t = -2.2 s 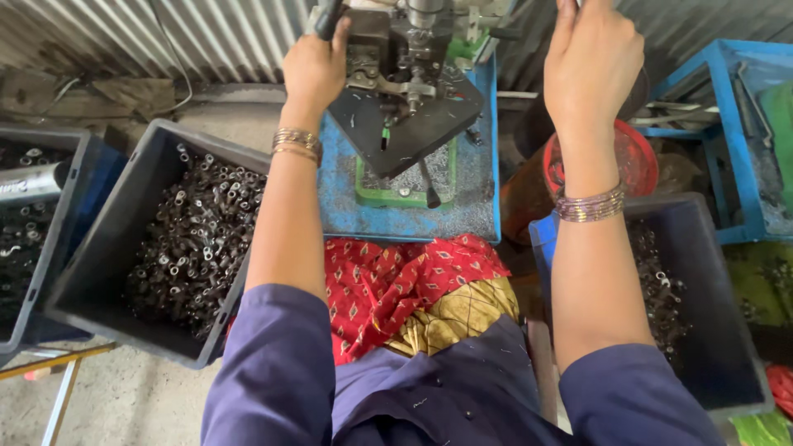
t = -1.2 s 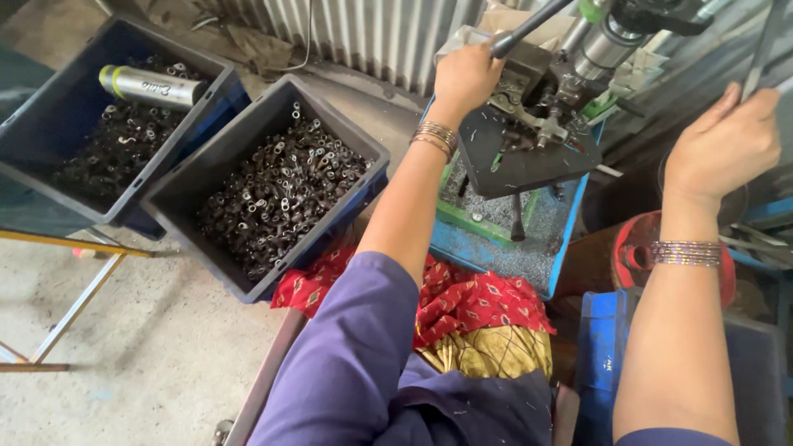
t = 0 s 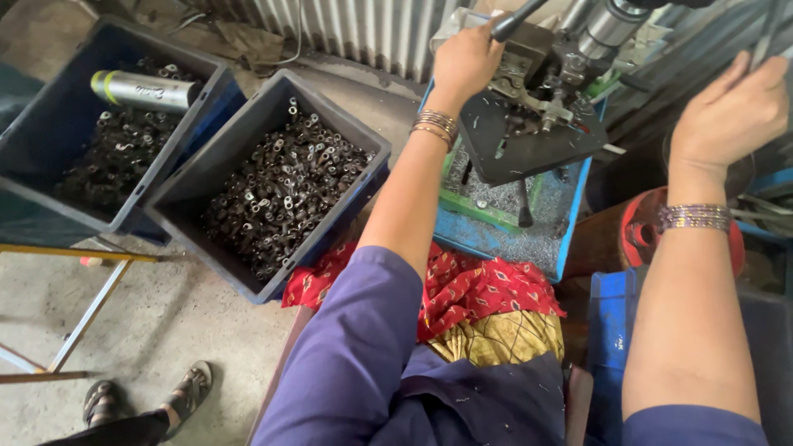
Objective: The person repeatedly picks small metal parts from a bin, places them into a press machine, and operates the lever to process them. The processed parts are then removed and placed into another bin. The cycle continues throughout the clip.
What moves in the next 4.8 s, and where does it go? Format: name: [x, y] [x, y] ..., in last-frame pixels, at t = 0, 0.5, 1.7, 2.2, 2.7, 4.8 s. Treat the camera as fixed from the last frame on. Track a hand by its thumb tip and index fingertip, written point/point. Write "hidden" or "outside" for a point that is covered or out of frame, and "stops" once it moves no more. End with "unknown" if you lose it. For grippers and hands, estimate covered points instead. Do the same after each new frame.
black-grip press lever: [514, 19] [495, 33] [483, 35] [483, 35] [485, 29] hidden
steel feed lever: [767, 37] [751, 62] hidden hidden hidden hidden
left hand: [509, 29]/outside [503, 31]/[487, 31] [501, 24]/[481, 26] [501, 25]/[479, 33] [499, 24]/[480, 33] [527, 135]/[524, 97]
right hand: [749, 57]/[759, 67] [740, 62]/[764, 55] [734, 54]/[747, 56] unknown

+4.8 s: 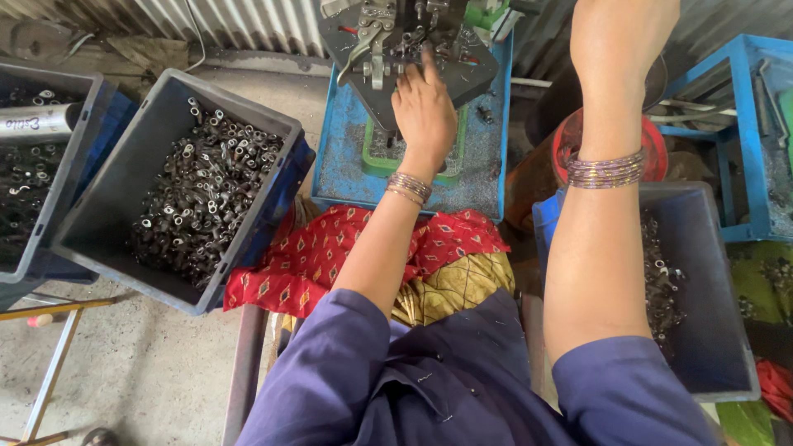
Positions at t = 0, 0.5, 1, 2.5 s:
left hand: [438, 87]/[425, 50] [460, 79]/[453, 60] [417, 18]/[413, 12] outside
right hand: outside/[605, 1] outside outside outside

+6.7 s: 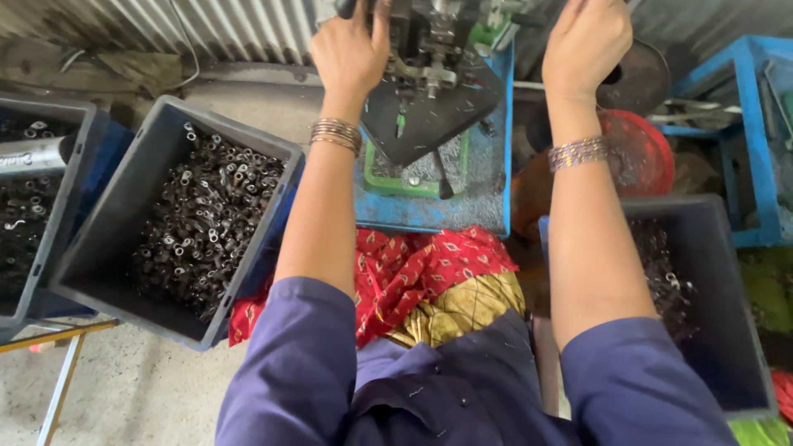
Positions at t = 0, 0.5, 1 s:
metal toggle clamp: [414, 72] [362, 56] [361, 61]
left hand: outside [414, 77]/[408, 49] [440, 51]/[406, 31]
right hand: outside [600, 11]/[598, 29] [597, 10]/[595, 22]

